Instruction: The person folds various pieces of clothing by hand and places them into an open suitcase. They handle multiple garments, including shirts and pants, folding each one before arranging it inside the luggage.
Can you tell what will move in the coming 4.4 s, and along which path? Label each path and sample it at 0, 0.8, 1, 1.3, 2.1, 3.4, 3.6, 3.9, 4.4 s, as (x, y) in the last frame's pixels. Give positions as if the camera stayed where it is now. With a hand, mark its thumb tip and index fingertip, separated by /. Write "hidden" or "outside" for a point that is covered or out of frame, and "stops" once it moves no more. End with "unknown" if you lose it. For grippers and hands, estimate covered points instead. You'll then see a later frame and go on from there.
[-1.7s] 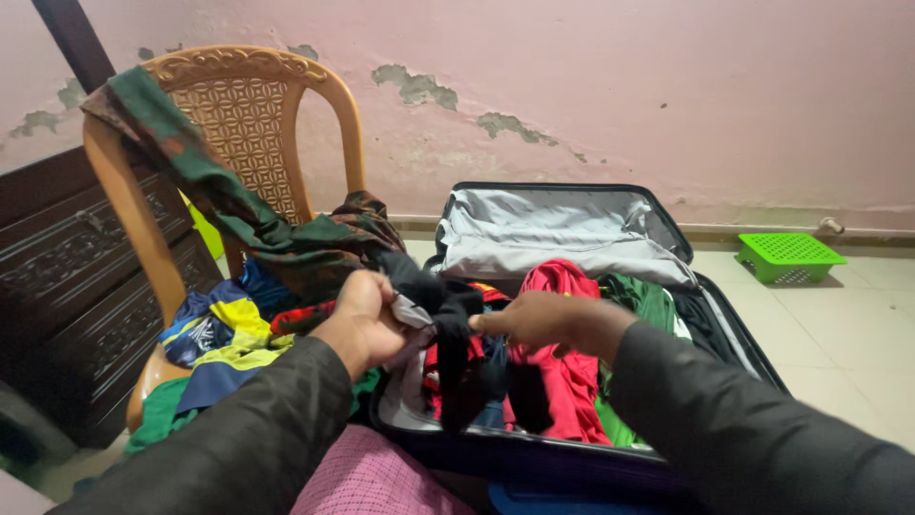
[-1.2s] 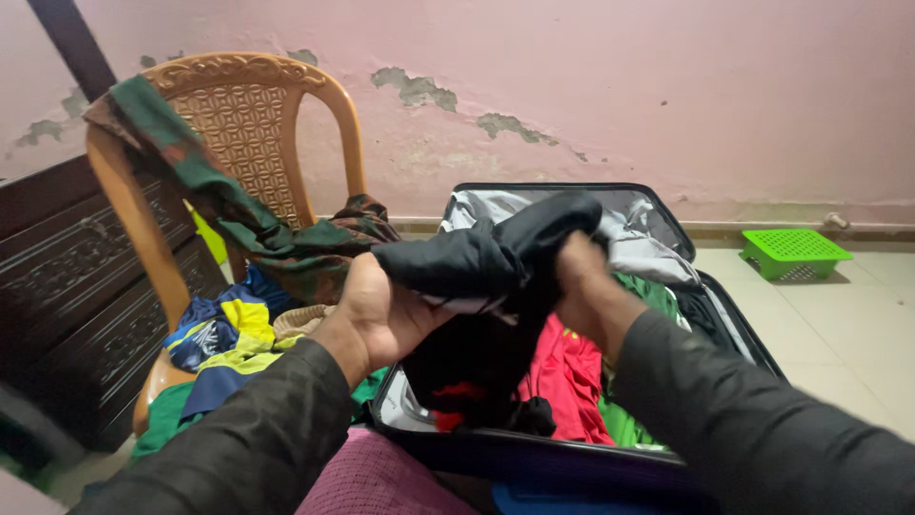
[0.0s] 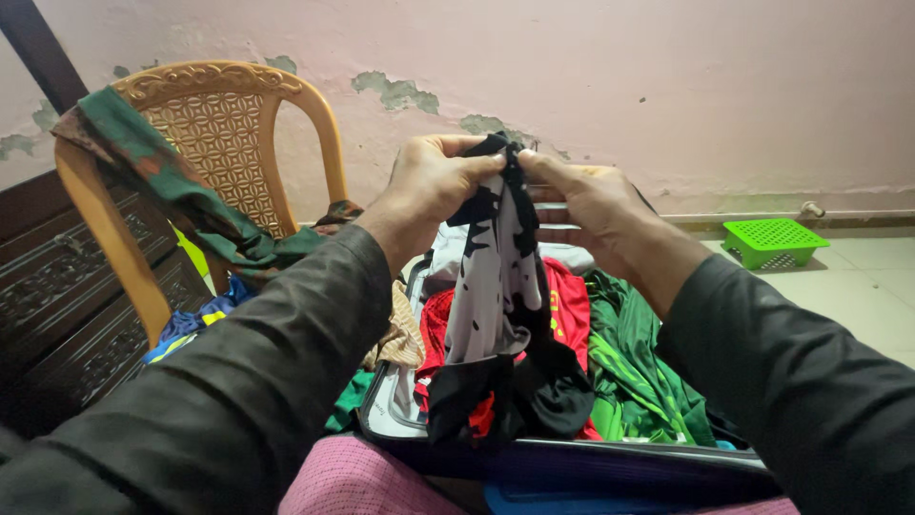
black and white patterned shirt: (496, 308) (508, 314) (505, 311) (493, 326) (494, 353) (497, 367) (496, 370) (492, 369) (516, 377)
left hand: (502, 160)/(508, 155) (454, 144)/(471, 150) (453, 146)/(471, 151) (477, 152)/(492, 155) (481, 261)/(466, 268) (489, 302)/(472, 306) (503, 285)/(487, 299) (492, 266)/(497, 278) (527, 285)/(524, 303)
right hand: (531, 151)/(518, 180) (558, 179)/(551, 183) (546, 184)/(550, 202) (501, 222)/(501, 251) (527, 258)/(519, 255) (542, 268)/(534, 269) (539, 265)/(536, 264) (530, 268)/(532, 262) (547, 281)/(540, 282)

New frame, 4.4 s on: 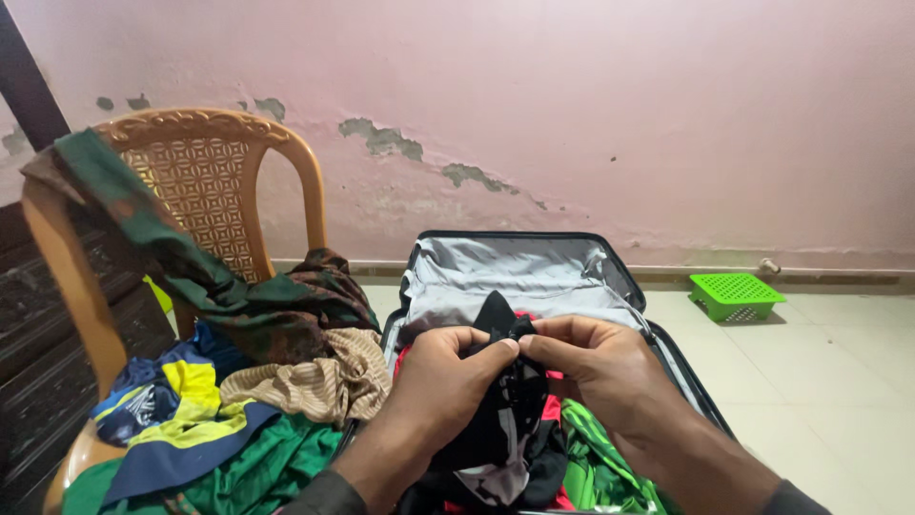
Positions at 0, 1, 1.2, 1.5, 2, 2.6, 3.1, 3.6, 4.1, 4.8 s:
black and white patterned shirt: (497, 436) (527, 426) (546, 424) (560, 421) (561, 419) (537, 397) (534, 417) (529, 426) stops
left hand: (511, 344)/(508, 360) (552, 336)/(556, 359) (564, 337)/(565, 364) (558, 369)/(559, 390) (570, 361)/(562, 385) (557, 302)/(561, 323) (561, 316)/(567, 310) (556, 315)/(551, 321) (556, 311)/(561, 307) (565, 321)/(561, 304)
right hand: (530, 341)/(523, 341) (577, 337)/(561, 338) (590, 351)/(584, 336) (585, 396)/(589, 371) (586, 385)/(590, 360) (585, 319)/(580, 307) (585, 328)/(575, 315) (585, 326)/(576, 321) (579, 313)/(576, 311) (603, 326)/(593, 311)

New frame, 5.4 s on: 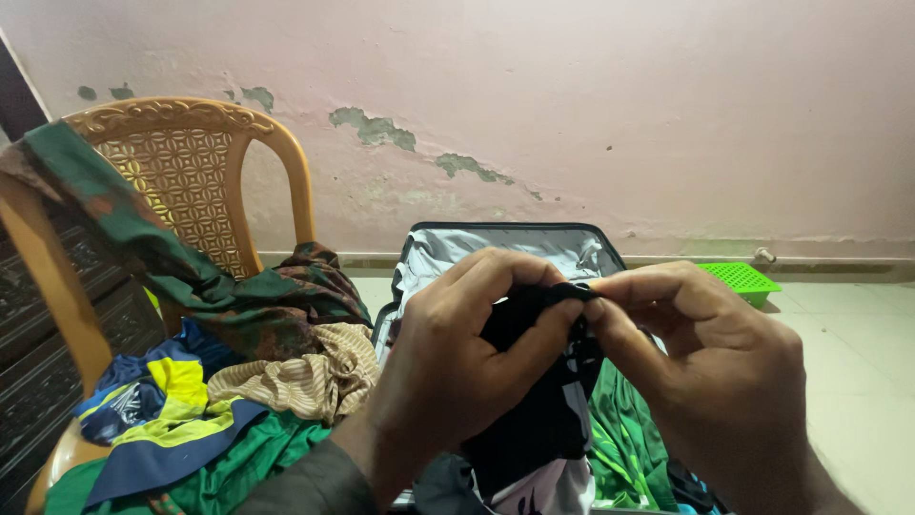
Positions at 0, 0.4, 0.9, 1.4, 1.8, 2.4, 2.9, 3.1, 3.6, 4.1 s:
black and white patterned shirt: (536, 436) (532, 433) (525, 436) (518, 420) (518, 413) (519, 411) (514, 396) (515, 393) (512, 351) (553, 308)
left hand: (569, 312)/(546, 281) (558, 290)/(535, 268) (548, 300)/(525, 267) (531, 298)/(532, 269) (529, 295)/(529, 266) (528, 288)/(533, 257) (522, 313)/(458, 301) (490, 345)/(494, 319) (501, 195)/(490, 146) (496, 415)/(502, 399)
right hand: (599, 315)/(601, 292) (584, 294)/(589, 275) (574, 302)/(568, 282) (577, 285)/(550, 297) (571, 288)/(544, 284) (590, 253)/(536, 287) (582, 260)/(566, 274) (576, 264)/(577, 265) (497, 307)/(475, 295) (657, 155)/(640, 168)

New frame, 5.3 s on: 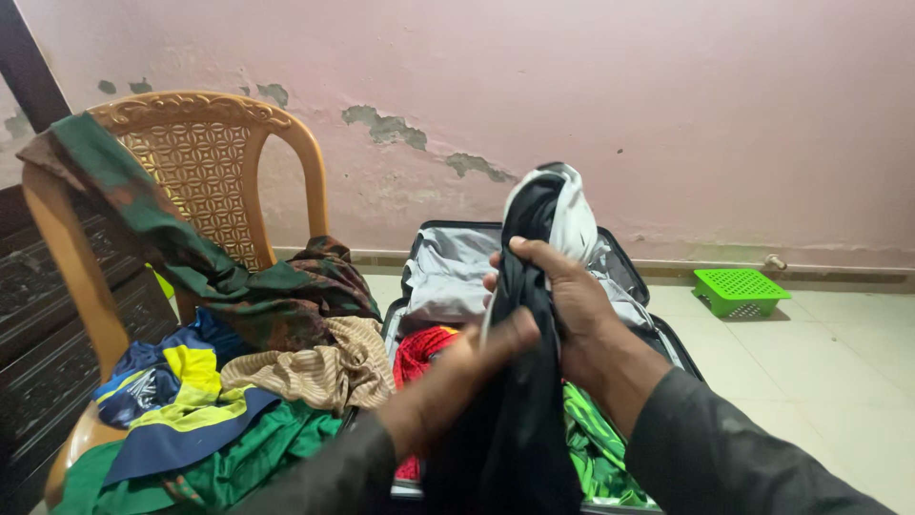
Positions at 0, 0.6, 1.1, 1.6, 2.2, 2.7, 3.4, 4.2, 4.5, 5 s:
black and white patterned shirt: (526, 365) (463, 432) (421, 390) (386, 380) stops
blue and yellow jersey: (183, 389) (183, 389) (183, 389) (183, 389) (149, 389) (201, 356) (453, 337) (489, 414) (491, 409) (496, 431)
left hand: (530, 317)/(546, 329) (481, 421)/(466, 395) (444, 493)/(438, 470) (333, 391)/(326, 378) (203, 451)/(194, 446) (300, 186)/(322, 209) (448, 121)/(475, 140) (451, 281)/(458, 323) (429, 269)/(443, 297) (524, 355)/(531, 298)
right hand: (517, 247)/(498, 266) (457, 332)/(452, 357) (454, 456)/(453, 462) (413, 390)/(407, 386) (357, 425)/(348, 421) (319, 381)/(331, 363) (487, 184)/(473, 191) (609, 278)/(586, 297) (638, 280)/(614, 291) (607, 274)/(581, 288)

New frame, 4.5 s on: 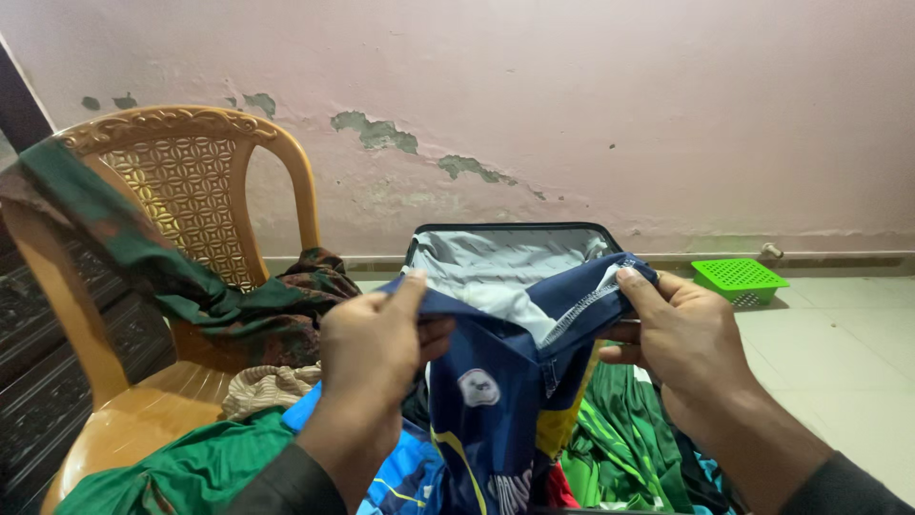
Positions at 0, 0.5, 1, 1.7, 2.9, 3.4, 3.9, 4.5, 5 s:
blue and yellow jersey: (483, 415) (490, 437) (494, 452) (489, 460) (472, 462) (463, 455) (458, 458) (449, 471) (470, 459)
left hand: (418, 276)/(434, 302) (516, 357)/(522, 300) (524, 395)/(531, 381) (522, 397)/(528, 369) (518, 382)/(531, 360) (503, 363)/(507, 342) (496, 360)/(499, 346) (505, 401)/(534, 355) (519, 367)/(513, 356)
right hand: (626, 276)/(604, 288) (596, 272)/(570, 287) (557, 342)/(570, 375) (554, 347)/(548, 350) (536, 353)/(531, 357) (527, 355)/(524, 358) (525, 361)/(521, 361) (514, 397)/(521, 401) (536, 367)/(534, 364)

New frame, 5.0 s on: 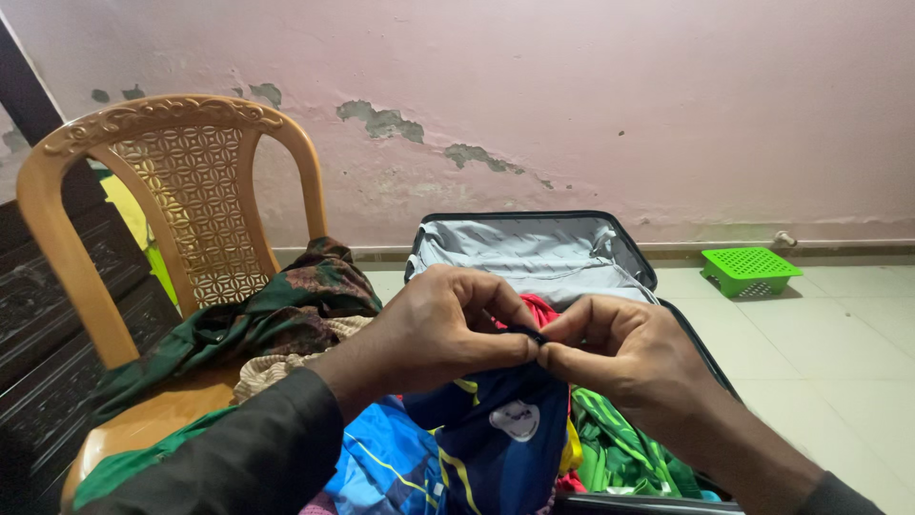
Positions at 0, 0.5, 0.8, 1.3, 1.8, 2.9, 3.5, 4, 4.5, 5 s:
blue and yellow jersey: (483, 443) (499, 438) (526, 439) (509, 452) (500, 458) (501, 436) (496, 448) (500, 452) (506, 445) (530, 441)
left hand: (529, 353)/(523, 341) (544, 340)/(548, 312) (542, 339)/(518, 341) (548, 392)/(542, 375) (544, 396)/(550, 359) (528, 327)/(524, 310) (532, 364)/(561, 310) (527, 380)/(527, 360) (535, 349)/(525, 338) (581, 327)/(577, 313)
right hand: (547, 353)/(544, 351) (572, 330)/(578, 326) (596, 306)/(589, 308) (551, 352)/(534, 395) (546, 376)/(562, 405) (552, 314)/(543, 326) (542, 355)/(544, 372) (551, 384)/(533, 380) (552, 352)/(556, 335) (591, 319)/(610, 309)

